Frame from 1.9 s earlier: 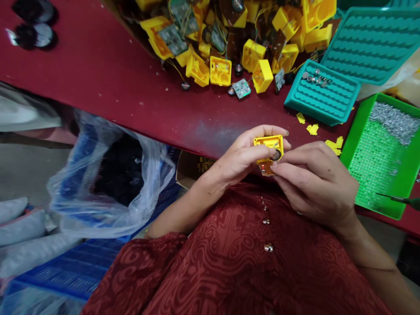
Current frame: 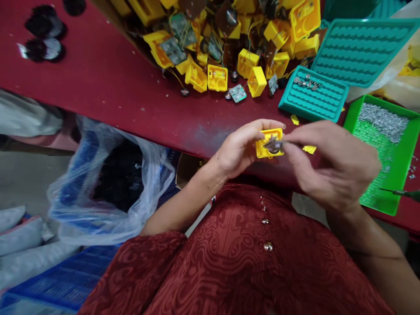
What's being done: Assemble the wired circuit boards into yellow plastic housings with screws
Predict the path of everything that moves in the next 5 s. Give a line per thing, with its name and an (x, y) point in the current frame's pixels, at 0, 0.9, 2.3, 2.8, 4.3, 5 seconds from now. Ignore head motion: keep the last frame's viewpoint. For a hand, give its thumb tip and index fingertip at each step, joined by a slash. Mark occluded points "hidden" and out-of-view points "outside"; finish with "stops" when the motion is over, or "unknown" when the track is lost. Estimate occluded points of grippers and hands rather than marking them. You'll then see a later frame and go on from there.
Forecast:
yellow plastic housing: (268, 144) (258, 136) (265, 148) (267, 149) (308, 157) (317, 164)
wired circuit board: (274, 144) (268, 133) (268, 152) (268, 151) (308, 158) (317, 165)
gray electric screwdriver: (412, 196) (412, 196) (412, 196) (412, 196) outside outside
left hand: (276, 136)/(281, 129) (276, 142)/(267, 125) (274, 158)/(275, 133) (273, 161)/(276, 136) (324, 161)/(313, 144) (329, 167)/(321, 156)
right hand: (282, 142)/(277, 145) (276, 132)/(275, 136) (272, 148)/(274, 151) (272, 147)/(270, 151) outside outside

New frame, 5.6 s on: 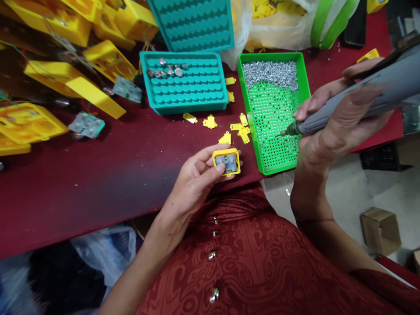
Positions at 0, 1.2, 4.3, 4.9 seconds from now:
yellow plastic housing: (226, 162) (227, 162) (129, 154) (129, 158)
gray electric screwdriver: (361, 94) (363, 104) hidden hidden
left hand: (235, 163)/(231, 147) (237, 168)/(229, 150) (125, 149)/(128, 129) (117, 154)/(134, 138)
right hand: (357, 90)/(341, 71) (388, 89)/(359, 71) (183, 78)/(187, 72) (193, 73)/(194, 80)

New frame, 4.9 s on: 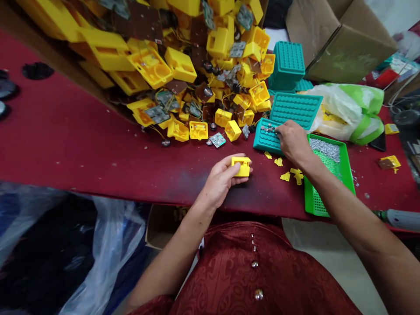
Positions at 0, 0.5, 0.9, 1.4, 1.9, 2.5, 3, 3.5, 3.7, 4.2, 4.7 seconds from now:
yellow plastic housing: (241, 166) (239, 164) (242, 165) (241, 168) (246, 169) (247, 169) (243, 170) (238, 170) (239, 168) (246, 169) (254, 167)
left hand: (245, 162)/(245, 156) (243, 160)/(239, 153) (245, 166)/(241, 155) (247, 174)/(242, 158) (250, 173)/(245, 159) (253, 176)/(249, 159) (246, 166)/(243, 158) (241, 168)/(236, 160) (240, 167)/(237, 159) (247, 169)/(245, 158) (256, 174)/(253, 159)
right hand: (278, 134)/(273, 135) (270, 128)/(265, 131) (269, 130)/(269, 132) (246, 167)/(241, 170) (263, 162)/(259, 160) (252, 169)/(252, 170) (279, 132)/(279, 134) (266, 132)/(264, 132) (269, 131)/(266, 131) (254, 165)/(251, 167) (260, 168)/(259, 172)

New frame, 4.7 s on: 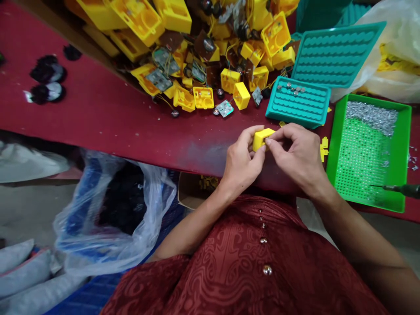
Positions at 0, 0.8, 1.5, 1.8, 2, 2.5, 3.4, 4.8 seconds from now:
yellow plastic housing: (262, 138) (271, 147) (263, 147) (256, 142) (254, 142) (257, 145) (268, 147) (301, 161)
small yellow battery cover: (283, 126) (283, 126) (283, 126) (279, 129) (277, 138) (277, 137) (270, 142) (301, 157)
silver button battery: (264, 138) (272, 144) (263, 143) (255, 138) (254, 139) (258, 141) hidden hidden
left hand: (264, 147)/(263, 129) (276, 147)/(270, 132) (271, 151)/(262, 137) (262, 146)/(254, 133) (259, 146)/(252, 132) (262, 148)/(255, 133) (271, 143)/(270, 138) (313, 169)/(298, 148)
right hand: (270, 140)/(268, 144) (277, 146)/(278, 148) (291, 136)/(282, 136) (284, 129)/(278, 133) (284, 138)/(278, 141) (282, 138)/(274, 135) (272, 145)/(271, 147) outside

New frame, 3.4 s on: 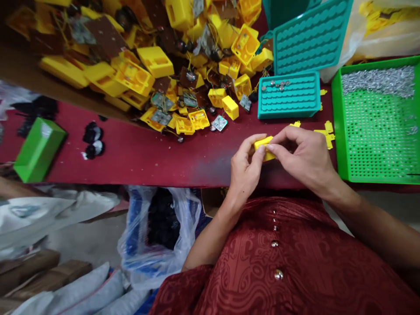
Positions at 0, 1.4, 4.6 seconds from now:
yellow plastic housing: (264, 148) (302, 153) (314, 167)
small yellow battery cover: (264, 143) (305, 149) (312, 161)
left hand: (265, 143)/(265, 138) (316, 159)/(297, 141) (318, 164)/(316, 156)

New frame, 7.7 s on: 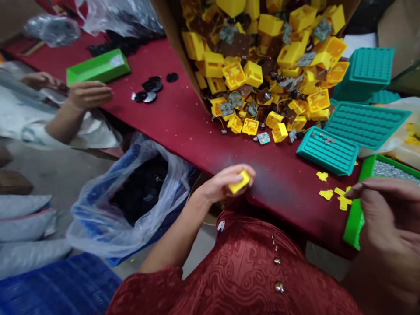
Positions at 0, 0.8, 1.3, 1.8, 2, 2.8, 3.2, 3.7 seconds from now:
yellow plastic housing: (280, 132) (278, 131) (291, 150) (300, 180) (305, 179) (305, 169) (282, 180) (281, 180)
wired circuit board: (263, 137) (263, 137) (284, 160) (288, 171) (290, 174) (297, 189) (300, 175) (301, 169)
left hand: (245, 177)/(252, 178) (215, 190)/(214, 201) (256, 157)/(260, 153) (297, 190)/(306, 169) (296, 185)/(312, 168) (307, 175)/(308, 156) (287, 169)/(287, 176) (282, 157)/(294, 178)
right hand: (355, 187)/(360, 184) (282, 136)/(289, 137) (299, 156)/(295, 144) (308, 192)/(305, 182) (319, 189)/(315, 173) (284, 184)/(288, 177) (299, 178)/(295, 177) (301, 164)/(306, 168)

